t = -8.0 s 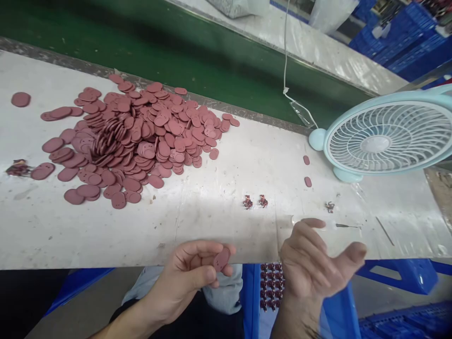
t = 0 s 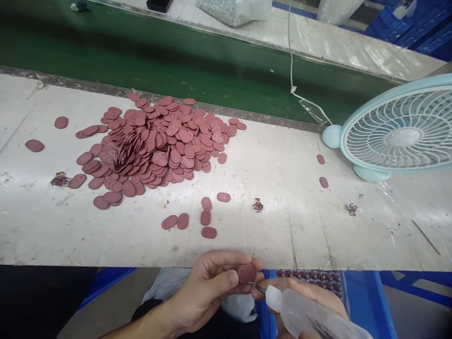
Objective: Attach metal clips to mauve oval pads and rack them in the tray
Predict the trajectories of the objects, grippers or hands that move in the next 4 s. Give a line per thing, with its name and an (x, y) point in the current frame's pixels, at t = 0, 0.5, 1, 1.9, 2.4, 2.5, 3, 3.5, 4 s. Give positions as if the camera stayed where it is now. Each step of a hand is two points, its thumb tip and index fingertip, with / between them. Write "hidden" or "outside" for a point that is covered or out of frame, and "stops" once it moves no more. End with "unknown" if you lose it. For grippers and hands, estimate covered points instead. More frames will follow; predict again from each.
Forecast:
translucent glue bottle: hidden hidden (336, 279) (304, 225) stops
mauve oval pad: (246, 274) (246, 274) (243, 273) (216, 261) (214, 258) (216, 259) (227, 272) (225, 269) (227, 267)
metal clip: (258, 204) (258, 204) (258, 204) (254, 210) (245, 255) (246, 278) (238, 272) (234, 271) (236, 267)
left hand: (241, 273)/(250, 260) (240, 273)/(249, 261) (235, 273)/(245, 260) (211, 258)/(219, 246) (210, 257)/(217, 242) (210, 261)/(216, 246) (220, 278)/(224, 260) (219, 274)/(217, 275) (220, 275)/(220, 277)

